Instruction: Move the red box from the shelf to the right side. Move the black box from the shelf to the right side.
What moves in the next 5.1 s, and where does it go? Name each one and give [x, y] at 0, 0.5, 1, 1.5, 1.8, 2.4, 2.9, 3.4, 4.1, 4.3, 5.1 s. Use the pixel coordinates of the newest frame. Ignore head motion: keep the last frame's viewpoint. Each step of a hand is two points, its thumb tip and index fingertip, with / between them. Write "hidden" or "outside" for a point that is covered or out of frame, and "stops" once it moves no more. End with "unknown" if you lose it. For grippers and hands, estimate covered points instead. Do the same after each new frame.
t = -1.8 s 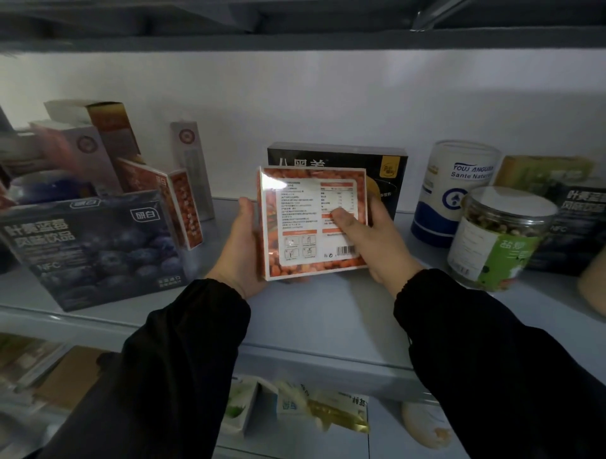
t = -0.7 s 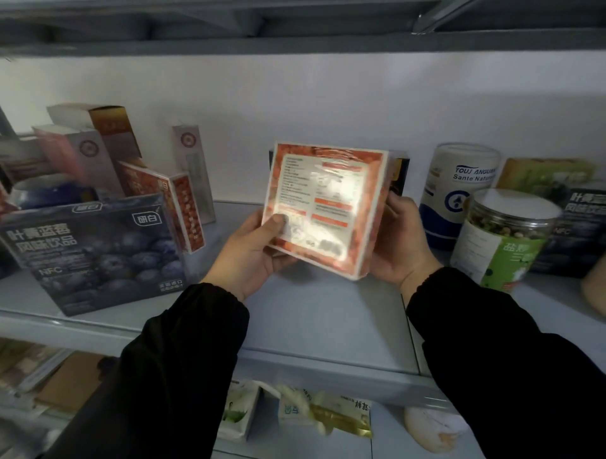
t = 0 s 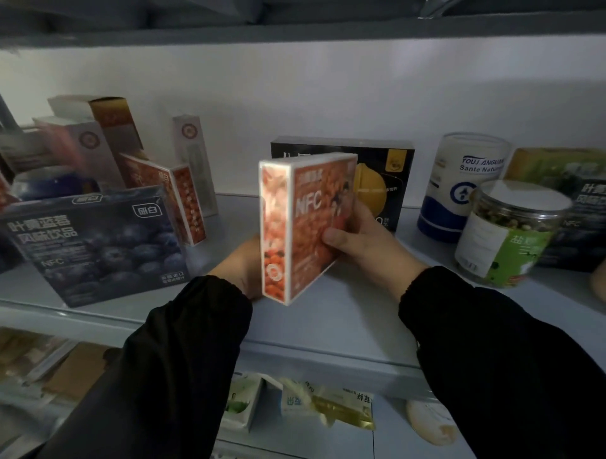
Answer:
orange-red NFC juice box: [308, 225] [319, 202] [358, 219] [390, 210] [397, 213] stops
dark blueberry drink box: [99, 246] [99, 246] [99, 246] [99, 246] [99, 246] [99, 246] [128, 241] [230, 215] [231, 216] [228, 208] [231, 217]
left hand: [294, 232]/[310, 251] [294, 226]/[291, 204] [319, 256]/[320, 249] [317, 263]/[315, 239] [296, 283]/[294, 255] [45, 275]/[4, 265] [100, 269]/[86, 261] [193, 231]/[193, 231] [203, 235]/[190, 219] [201, 234]/[175, 199] [243, 249]/[230, 215]
right hand: [314, 240]/[324, 192] [332, 217]/[357, 183] [357, 231]/[379, 171] [400, 220]/[413, 157] [331, 271]/[319, 221] [195, 295]/[199, 261] [220, 243]/[217, 242] [255, 216]/[258, 196] [256, 210]/[258, 184] [271, 196]/[251, 189] [233, 227]/[240, 200]

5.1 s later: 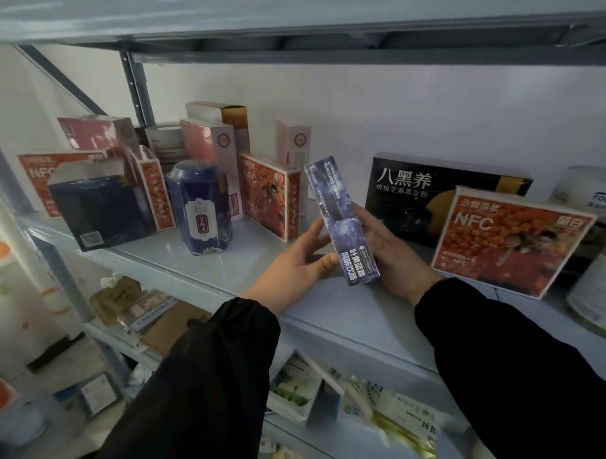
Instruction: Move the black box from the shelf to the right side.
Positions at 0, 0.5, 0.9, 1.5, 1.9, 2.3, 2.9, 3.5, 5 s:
dark blueberry drink box: [342, 221] [343, 225] [338, 229] [336, 231] [336, 226] [336, 224] [320, 233] [332, 237] [498, 257]
left hand: [350, 252]/[334, 219] [275, 215]/[309, 222] [275, 216]/[308, 225] [275, 216]/[310, 228] [322, 235]/[305, 222] [316, 237]/[305, 224] [277, 214]/[309, 216] [316, 247]/[323, 230] [451, 335]/[441, 294]
right hand: [350, 231]/[343, 207] [352, 224]/[366, 206] [380, 210]/[369, 196] [383, 208]/[367, 191] [389, 192]/[355, 199] [391, 213]/[333, 217] [345, 216]/[364, 195] [358, 228]/[397, 173] [546, 293]/[584, 212]

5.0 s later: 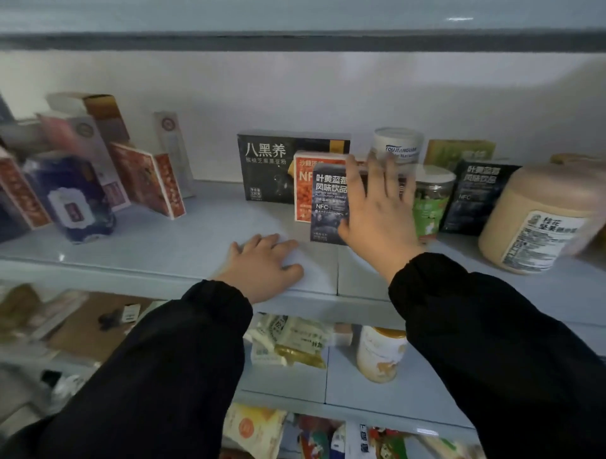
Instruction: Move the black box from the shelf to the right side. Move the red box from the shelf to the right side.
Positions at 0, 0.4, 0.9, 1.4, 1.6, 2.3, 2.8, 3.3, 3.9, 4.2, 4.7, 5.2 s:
dark blueberry drink box: [346, 204] [364, 212] stops
orange-red NFC juice box: [147, 179] [147, 179] [147, 179] [156, 185] [179, 190] [203, 190] [198, 185] [197, 195] [195, 192] [198, 193] stops
left hand: [295, 263]/[294, 237] [222, 262]/[223, 238] [154, 257]/[162, 237] [144, 246]/[160, 241] [147, 233]/[135, 215] [180, 204]/[178, 202] [188, 201]/[173, 194] [193, 205]/[192, 202] [134, 190]/[179, 186] [141, 188]/[180, 186] [139, 186]/[186, 183] [135, 186]/[184, 185]
right hand: [346, 219]/[355, 158] [243, 282]/[238, 240] [169, 245]/[190, 221] [166, 203]/[176, 195] [193, 208]/[198, 199] [217, 182]/[224, 177] [212, 184]/[197, 186] [198, 185]/[191, 179] [232, 166]/[212, 177] [232, 161]/[206, 169] [236, 162]/[207, 171] [242, 165]/[214, 176]

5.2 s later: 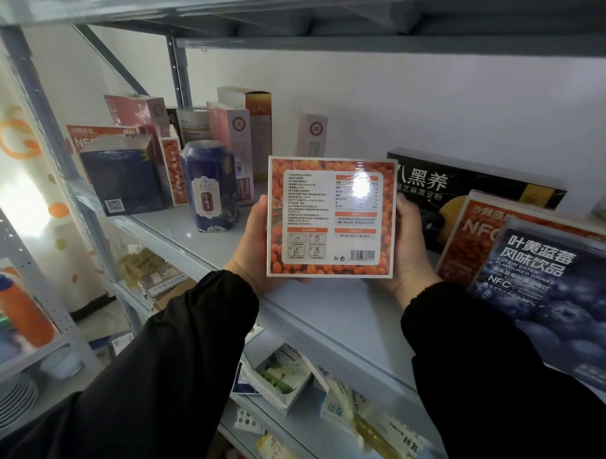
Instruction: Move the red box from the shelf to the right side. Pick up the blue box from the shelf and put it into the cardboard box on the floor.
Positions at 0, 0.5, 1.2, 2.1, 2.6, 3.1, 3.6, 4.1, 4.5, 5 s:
orange-red NFC juice box: [331, 217] [328, 203] [336, 220] [378, 260] outside outside outside outside hidden hidden
left hand: [269, 192]/[318, 202] [309, 214]/[308, 197] [323, 242]/[324, 215] [364, 284]/[375, 258] [530, 424]/[490, 353] [565, 446]/[551, 376] [564, 442]/[552, 375] [377, 329]/[377, 286] [229, 262]/[233, 251] [218, 212]/[198, 179]
right hand: [392, 194]/[355, 199] [340, 199]/[329, 193] [329, 230]/[392, 169] [382, 289]/[403, 221] outside outside outside [392, 348]/[411, 279] [257, 271]/[281, 243] [234, 234]/[258, 221]

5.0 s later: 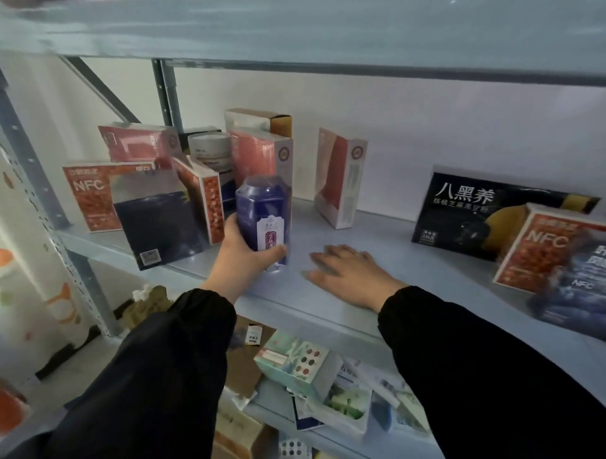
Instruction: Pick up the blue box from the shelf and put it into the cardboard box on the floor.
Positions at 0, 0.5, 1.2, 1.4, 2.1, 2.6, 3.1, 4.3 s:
blue hexagonal tin: [263, 222] [329, 224] [365, 223] [366, 230] [376, 234] [366, 233] [374, 230] [346, 223]
left hand: [281, 249]/[246, 215] [347, 246]/[324, 219] [349, 216]/[357, 224] [340, 210]/[365, 235] [351, 225]/[352, 211] [338, 213]/[363, 235] [344, 224]/[371, 258] [345, 233]/[332, 211]
right hand: [305, 271]/[312, 251] [346, 221]/[337, 212] [381, 217]/[383, 196] [387, 215]/[381, 199] [405, 206]/[390, 210] [388, 218]/[385, 196] [398, 208]/[383, 210] [353, 229]/[367, 195]

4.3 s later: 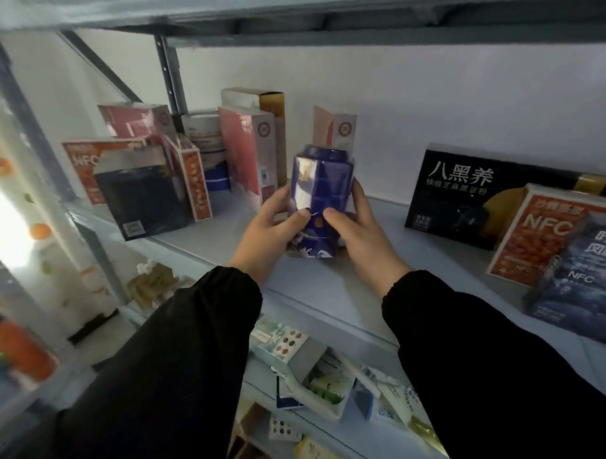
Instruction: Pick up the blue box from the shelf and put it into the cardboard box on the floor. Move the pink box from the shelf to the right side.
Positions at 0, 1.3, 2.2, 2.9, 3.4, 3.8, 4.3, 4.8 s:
blue hexagonal tin: [320, 202] outside outside outside outside outside outside hidden
left hand: [311, 210]/[305, 188] outside outside outside outside outside outside [149, 254]/[175, 234]
right hand: [322, 207]/[343, 172] [9, 414]/[9, 404] outside outside outside/[45, 457] outside outside [189, 266]/[211, 229]

